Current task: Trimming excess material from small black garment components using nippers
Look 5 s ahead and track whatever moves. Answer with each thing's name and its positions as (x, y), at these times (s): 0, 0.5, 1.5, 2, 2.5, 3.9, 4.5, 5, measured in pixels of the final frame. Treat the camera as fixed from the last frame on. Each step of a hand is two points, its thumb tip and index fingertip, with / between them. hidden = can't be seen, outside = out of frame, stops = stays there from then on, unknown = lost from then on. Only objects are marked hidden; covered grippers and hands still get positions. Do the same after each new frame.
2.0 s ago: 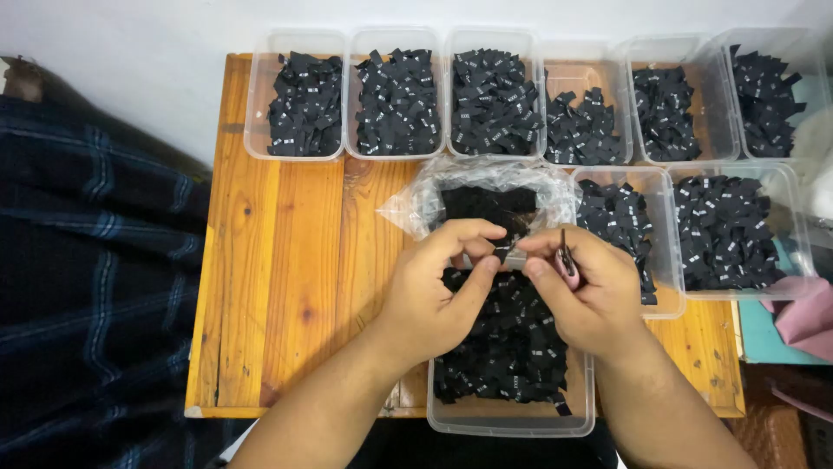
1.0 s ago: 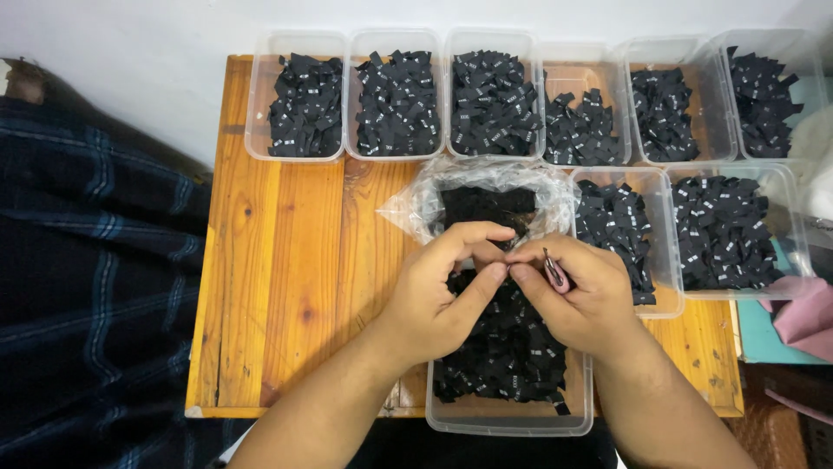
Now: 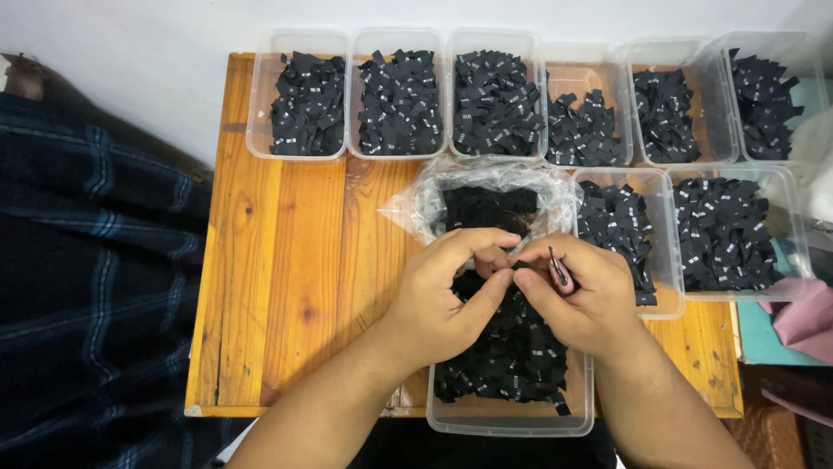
left hand: (513, 269)/(518, 242) (518, 272)/(522, 245) (515, 270)/(522, 247) (519, 270)/(523, 271) stops

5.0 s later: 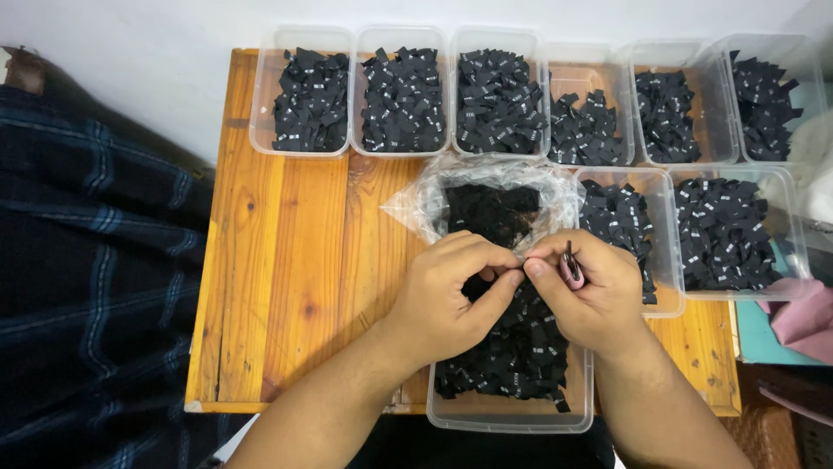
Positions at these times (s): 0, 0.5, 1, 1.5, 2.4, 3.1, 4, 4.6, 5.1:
pink-handled thread nippers: (571, 266) (569, 266) (569, 266) (568, 267) (569, 266) (570, 266) (574, 264) (573, 266) (561, 249)
small black fabric label: (522, 263) (521, 264) (521, 264) (521, 264) (522, 264) (522, 264) (521, 260) (521, 261) (508, 246)
left hand: (519, 269)/(524, 269) (519, 270)/(524, 271) (521, 270)/(526, 273) (521, 272)/(526, 273) (519, 272)/(524, 273) (521, 272)/(525, 273) (510, 259)/(516, 268) (513, 261)/(518, 267) (503, 248)/(505, 244)
right hand: (531, 257)/(535, 258) (530, 260)/(532, 260) (528, 257)/(530, 259) (527, 257)/(531, 257) (527, 259)/(530, 259) (527, 257)/(530, 257) (537, 256)/(538, 257) (530, 260)/(533, 260) (571, 258)/(521, 244)

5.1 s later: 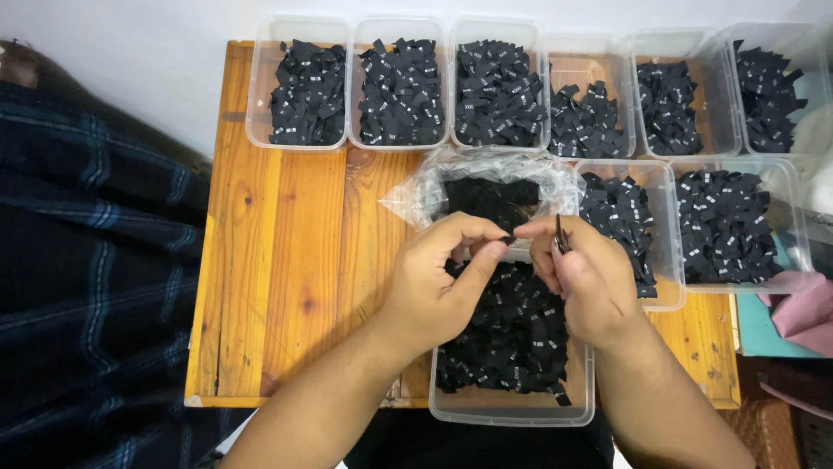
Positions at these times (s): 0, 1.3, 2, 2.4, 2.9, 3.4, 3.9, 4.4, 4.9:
pink-handled thread nippers: (561, 242) (514, 256) stops
left hand: (502, 242)/(504, 238) (495, 244)/(496, 249) stops
right hand: (571, 251)/(521, 238) (516, 262)/(502, 267) (517, 265)/(505, 274) (519, 262)/(505, 276) (518, 262)/(507, 276) (518, 264)/(508, 277) stops

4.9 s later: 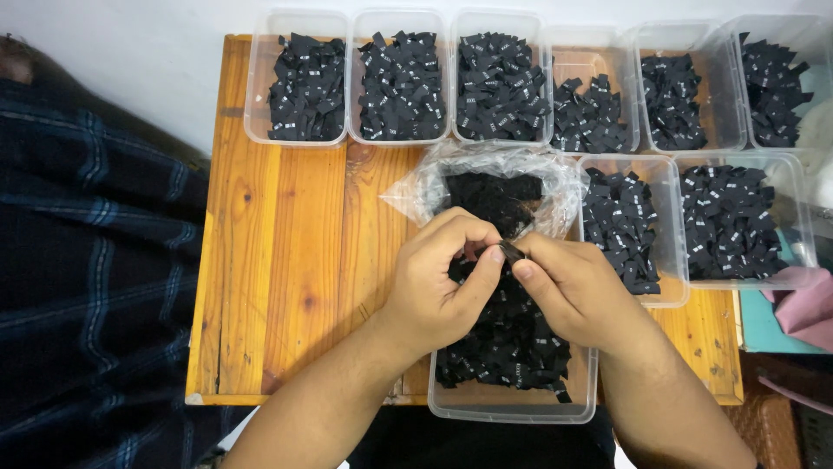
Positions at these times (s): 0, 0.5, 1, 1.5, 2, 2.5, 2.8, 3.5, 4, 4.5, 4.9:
right hand: (519, 258)/(514, 277) (517, 260)/(517, 280) (518, 261)/(522, 283) (519, 262)/(521, 284) (522, 261)/(515, 280) (532, 252)/(524, 278) (532, 248)/(524, 276) (523, 258)/(514, 274) stops

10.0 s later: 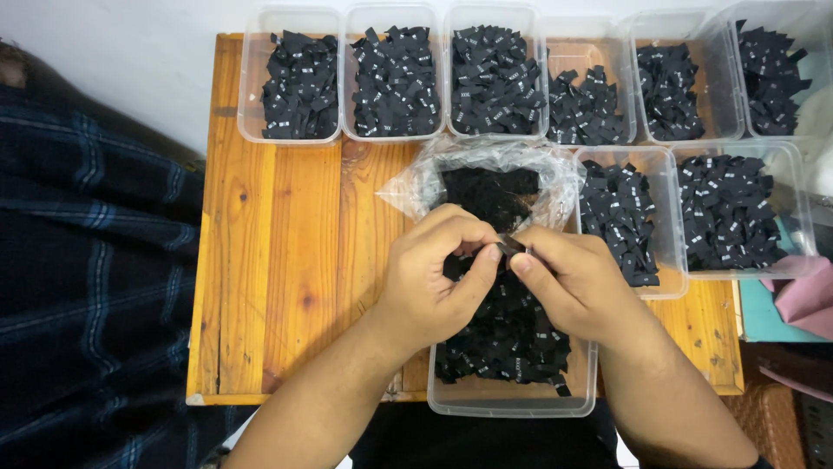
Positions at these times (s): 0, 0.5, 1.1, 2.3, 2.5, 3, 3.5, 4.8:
pink-handled thread nippers: (513, 248) (510, 248) (539, 232) (578, 260) (612, 264) (793, 237) (590, 307) (686, 263)
small black fabric label: (498, 242) (496, 243) (488, 217) (550, 245) hidden hidden hidden hidden
left hand: (496, 241)/(500, 248) (496, 241)/(496, 248) (477, 225)/(491, 209) (543, 253)/(542, 243) (552, 256)/(545, 233) (463, 206)/(463, 209) (434, 186)/(442, 184) (472, 217)/(477, 221)
right hand: (515, 252)/(513, 267) (514, 252)/(511, 269) (544, 243)/(519, 236) (549, 261)/(551, 241) (566, 259)/(578, 244) (745, 220)/(805, 195) (576, 309)/(562, 287) (628, 266)/(631, 252)

